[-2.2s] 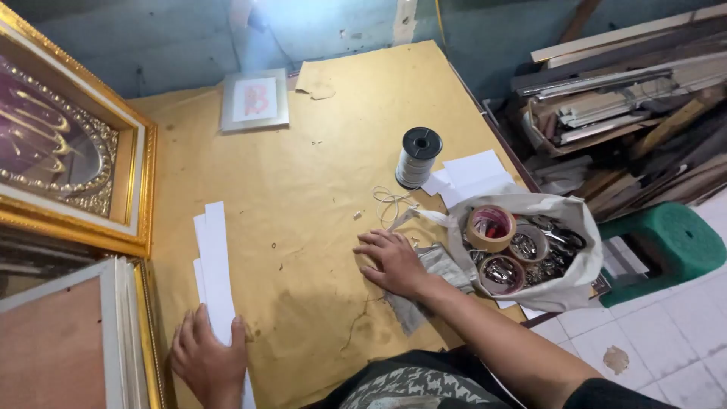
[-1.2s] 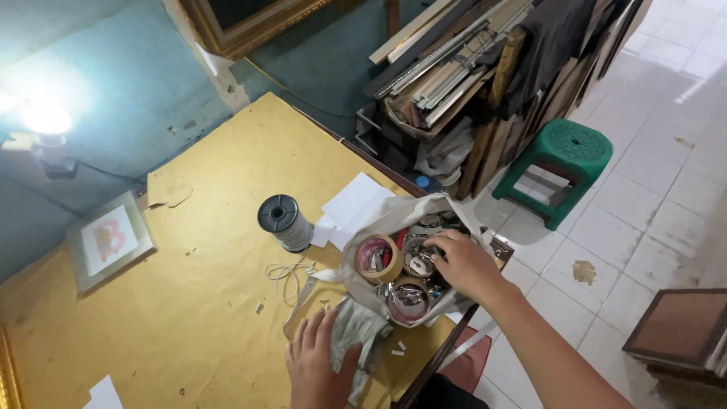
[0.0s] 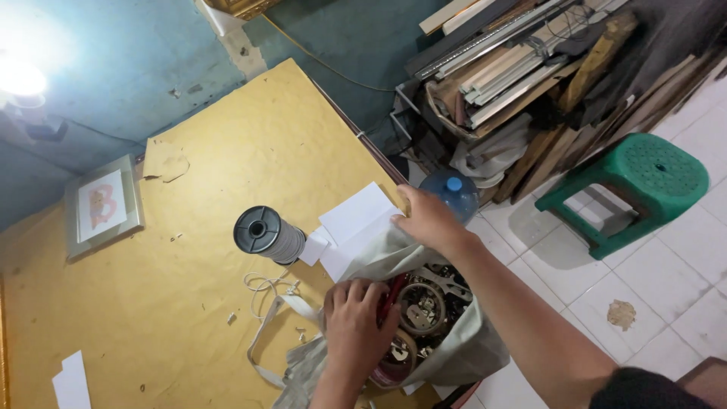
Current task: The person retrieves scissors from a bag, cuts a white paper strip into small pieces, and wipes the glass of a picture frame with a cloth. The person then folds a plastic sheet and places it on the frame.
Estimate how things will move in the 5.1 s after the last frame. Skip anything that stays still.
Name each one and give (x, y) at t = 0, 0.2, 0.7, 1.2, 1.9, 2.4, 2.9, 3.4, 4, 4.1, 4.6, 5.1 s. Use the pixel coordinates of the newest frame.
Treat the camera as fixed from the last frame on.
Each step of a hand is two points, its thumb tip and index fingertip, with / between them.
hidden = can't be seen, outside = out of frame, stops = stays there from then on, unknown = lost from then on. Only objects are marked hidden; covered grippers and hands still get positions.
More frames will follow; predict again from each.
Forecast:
black-handled scissors: (443, 282) (443, 282) (443, 282) hidden hidden hidden (412, 325) (407, 334) outside outside outside outside
white paper strip: (75, 382) (75, 382) (75, 382) (75, 382) (75, 382) (75, 382) (75, 382) (75, 382) (75, 382) (75, 382) outside outside
long white paper strips: (60, 389) (60, 389) (60, 389) (60, 389) (60, 389) (60, 389) (60, 389) (60, 389) (60, 389) (60, 389) (60, 389) outside
tan tape roll with red core: hidden hidden hidden hidden (334, 325) (328, 335) (321, 346) (309, 340) (291, 368) (283, 375) (241, 408) (241, 408)
thin brown tape roll: (395, 357) (395, 357) (395, 357) (395, 357) (389, 349) (376, 349) stops
red utility knife: (392, 295) (392, 295) (392, 295) (392, 295) (392, 295) (392, 295) (392, 295) (384, 281) (388, 286) stops
left hand: (398, 305)/(384, 290) (394, 303)/(383, 288) (395, 304)/(383, 293) (398, 315)/(388, 300) (370, 357)/(382, 339) (338, 350)/(349, 334) (394, 381)/(384, 336) (386, 355)/(382, 316) (316, 396)/(312, 379) outside/(252, 407) outside outside
right hand: (392, 219)/(398, 191) (377, 227)/(385, 208) (371, 209)/(372, 198) (406, 275)/(422, 280) (459, 303)/(449, 280) (452, 318)/(445, 302) (426, 334)/(442, 320) (429, 339)/(453, 342) (313, 372)/(316, 350) (249, 405)/(252, 391) outside/(191, 394) outside

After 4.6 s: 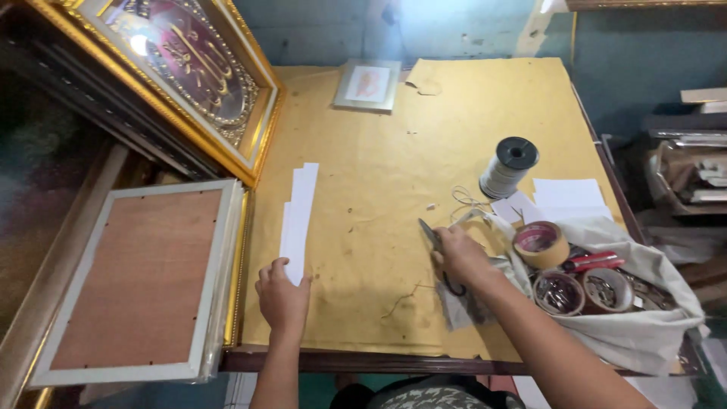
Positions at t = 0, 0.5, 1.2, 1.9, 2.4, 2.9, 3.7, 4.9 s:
black-handled scissors: (438, 248) (451, 263) stops
white paper strip: (301, 227) (335, 223) (293, 243) (279, 244) (435, 222) (404, 241) (407, 234) (415, 234)
long white paper strips: (287, 227) (301, 223) (294, 245) stops
left hand: (309, 282)/(288, 263) (321, 271)/(295, 249) (288, 283)/(280, 280) (298, 274)/(267, 265) (392, 281)/(382, 265) (372, 233)/(374, 233) (363, 227)/(367, 215) (364, 232)/(370, 220)
right hand: (434, 256)/(434, 232) (396, 264)/(395, 253) (388, 268)/(383, 261) (407, 275)/(403, 269) (441, 213)/(437, 199) (441, 245)/(423, 212) (438, 220)/(450, 197) (445, 228)/(448, 227)

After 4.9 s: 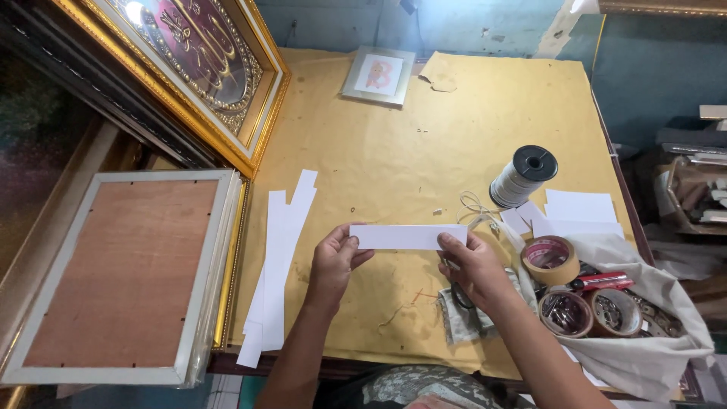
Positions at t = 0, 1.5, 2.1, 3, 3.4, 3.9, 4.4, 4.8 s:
black-handled scissors: (460, 292) (460, 292) (460, 272) (419, 268) (420, 263) (422, 252) (423, 248) (461, 224)
white paper strip: (407, 236) (409, 269) (379, 270) (354, 251) (357, 250) (374, 253) (372, 250) (366, 253)
left hand: (354, 240)/(361, 225) (392, 294)/(400, 270) (388, 253)/(397, 251) (359, 231)/(360, 240) (364, 229)/(365, 239) (387, 243)/(389, 250) (381, 237)/(384, 244) (377, 240)/(380, 248)
right hand: (440, 236)/(443, 234) (421, 258)/(423, 257) (469, 296)/(485, 285) (450, 270)/(421, 309) (446, 265)/(428, 302) (450, 249)/(420, 287) (448, 240)/(433, 279) (465, 228)/(445, 251)

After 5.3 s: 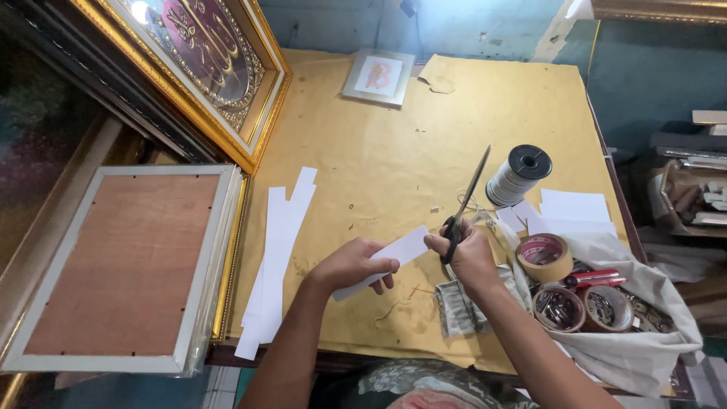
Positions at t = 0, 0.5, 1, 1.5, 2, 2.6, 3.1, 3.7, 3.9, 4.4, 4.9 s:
black-handled scissors: (461, 212) (422, 264) (410, 274) (411, 275) (412, 275) (410, 274) (408, 279) (413, 268) (427, 252) (442, 237) (416, 281)
white paper strip: (386, 259) (374, 245) (379, 250) (378, 251) (380, 252) (376, 252) (376, 254) (369, 280) (377, 285) (390, 264) (379, 253)
left hand: (395, 268)/(396, 273) (383, 248)/(380, 258) (388, 255)/(385, 263) (386, 256)/(384, 263) (387, 257)/(385, 264) (386, 256)/(383, 261) (387, 257)/(385, 261) (393, 276)/(393, 280) (405, 280)/(402, 285) (393, 269)/(392, 277) (384, 256)/(389, 253)
right hand: (420, 239)/(439, 235) (411, 281)/(425, 283) (400, 298)/(416, 300) (400, 296)/(418, 300) (402, 294)/(419, 301) (400, 286)/(417, 298) (400, 296)/(418, 305) (403, 291)/(415, 296) (405, 276)/(417, 272) (421, 257)/(435, 253) (408, 295)/(416, 307)

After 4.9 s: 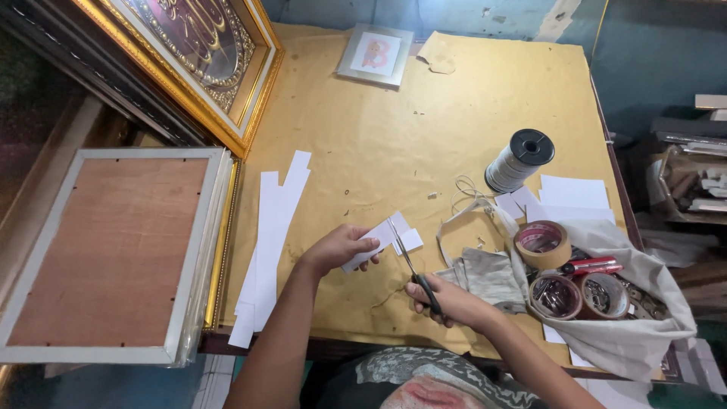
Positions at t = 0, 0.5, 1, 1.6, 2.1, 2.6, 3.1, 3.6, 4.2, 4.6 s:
black-handled scissors: (412, 270) (407, 270) (405, 270) (412, 271) (414, 270) (438, 229) (418, 249) (406, 254) (410, 254) (411, 263)
white paper strip: (375, 241) (375, 242) (377, 242) (382, 246) (380, 255) (401, 240) (379, 214) (388, 218) (392, 219) (389, 229)
left hand: (380, 245)/(385, 241) (381, 245)/(385, 248) (384, 246)/(385, 255) (393, 249)/(394, 252) (394, 251)/(397, 250) (406, 224)/(406, 225) (370, 216)/(365, 216) (378, 219)/(373, 221) (383, 221)/(379, 222) (402, 212)/(398, 210)
right hand: (405, 285)/(412, 296) (396, 286)/(411, 296) (396, 281)/(412, 294) (402, 285)/(421, 298) (404, 288)/(420, 293) (414, 252)/(427, 247) (397, 258)/(409, 268) (391, 265)/(404, 282) (399, 266)/(409, 284) (400, 276)/(419, 294)

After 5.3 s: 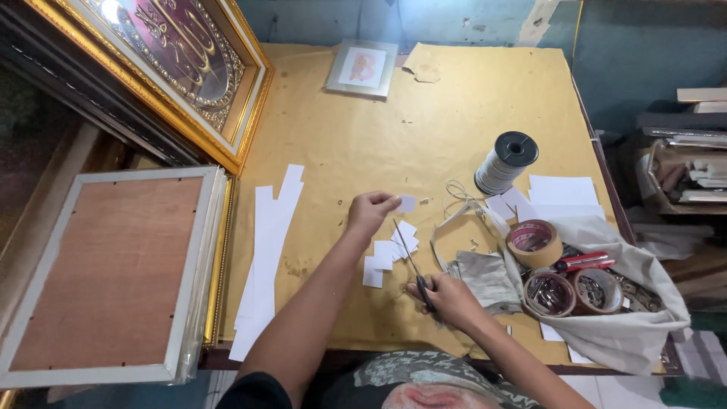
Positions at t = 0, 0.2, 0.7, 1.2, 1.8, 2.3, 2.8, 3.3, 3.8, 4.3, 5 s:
black-handled scissors: (415, 270) (413, 265) (407, 265) (467, 249) (482, 246) (480, 253) stops
white paper strip: (404, 204) (362, 192) (386, 231) hidden hidden hidden hidden hidden hidden hidden hidden
small white paper pieces: (390, 252) (390, 252) (390, 252) (390, 252) (398, 246) (393, 254) (397, 280) (323, 349) stops
white picture frame with brown backing: (107, 274) (107, 274) (107, 274) (107, 274) (107, 274) (107, 274) (107, 274) (107, 274) (107, 274) (107, 274) (136, 244)
left hand: (401, 199)/(397, 198) (359, 197)/(359, 198) (391, 226)/(397, 219) (385, 244)/(386, 242) (397, 258)/(391, 232) (396, 264)/(387, 232) (421, 304)/(414, 267) (206, 332)/(195, 318) outside (82, 397)/(98, 380) (57, 360)/(40, 349)
right hand: (404, 291)/(425, 306) (400, 281)/(418, 300) (396, 282)/(407, 293) (457, 261)/(486, 248) (478, 275)/(472, 271) (477, 274)/(460, 275) (424, 250)/(419, 247) (272, 283)/(272, 273) (151, 308)/(169, 293) (156, 315)/(168, 303) (200, 308)/(200, 290)

